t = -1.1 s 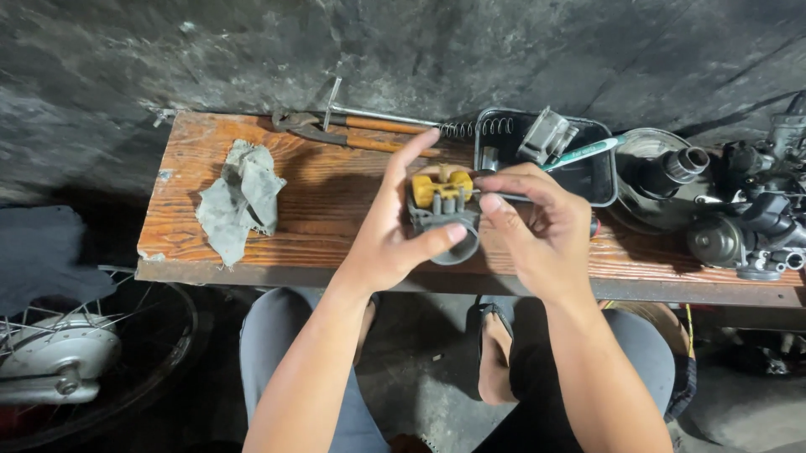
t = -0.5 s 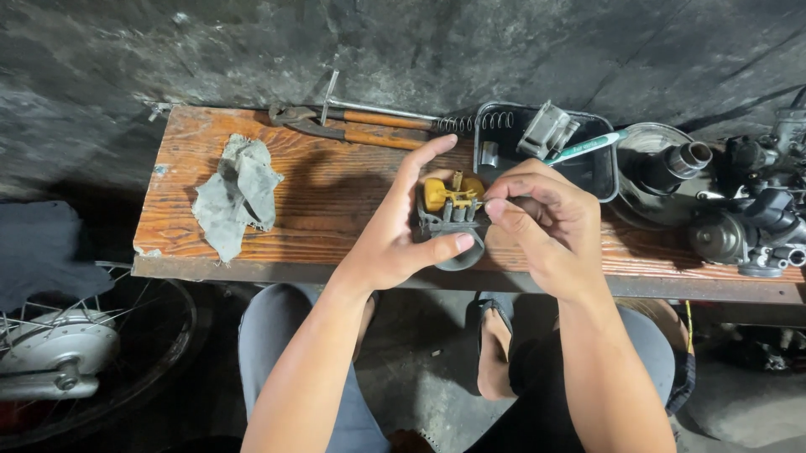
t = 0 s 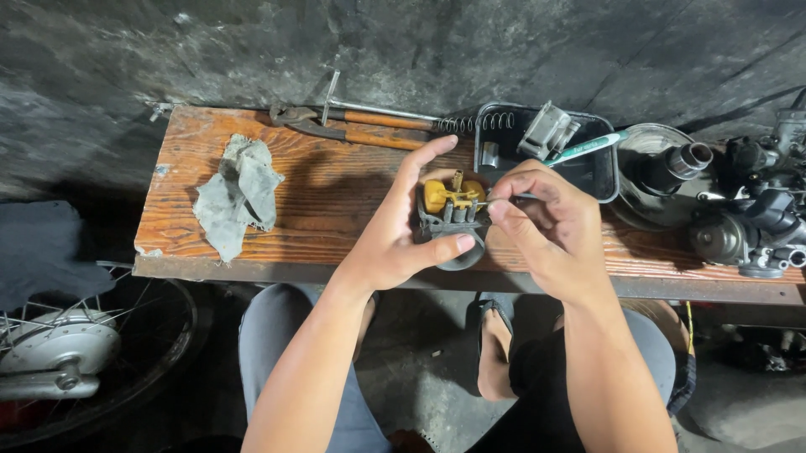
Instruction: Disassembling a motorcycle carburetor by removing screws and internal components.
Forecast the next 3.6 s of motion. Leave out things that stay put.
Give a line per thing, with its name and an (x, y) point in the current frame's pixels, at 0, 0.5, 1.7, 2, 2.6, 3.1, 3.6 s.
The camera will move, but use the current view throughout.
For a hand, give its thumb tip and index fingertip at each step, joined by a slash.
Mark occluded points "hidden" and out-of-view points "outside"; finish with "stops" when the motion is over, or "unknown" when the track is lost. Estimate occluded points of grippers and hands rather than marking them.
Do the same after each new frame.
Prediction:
grey metal carburetor body: (451, 232) (448, 231) (416, 195) (418, 195) (447, 208) (440, 203) (415, 196)
yellow carburetor float: (452, 194) (449, 194) (408, 166) (409, 167) (455, 191) (451, 189) (439, 188)
thin metal float pin: (481, 203) (480, 202) (446, 161) (446, 163) hidden hidden hidden
left hand: (470, 241)/(453, 142) (468, 240)/(450, 139) (439, 201)/(397, 115) (444, 204)/(390, 116) (475, 228)/(451, 146) (474, 219)/(442, 145) (457, 219)/(412, 143)
right hand: (495, 202)/(494, 205) (497, 200)/(493, 202) (497, 218)/(484, 207) (476, 234)/(464, 239) (452, 227)/(488, 152) (442, 217)/(475, 166) (426, 216)/(462, 167)

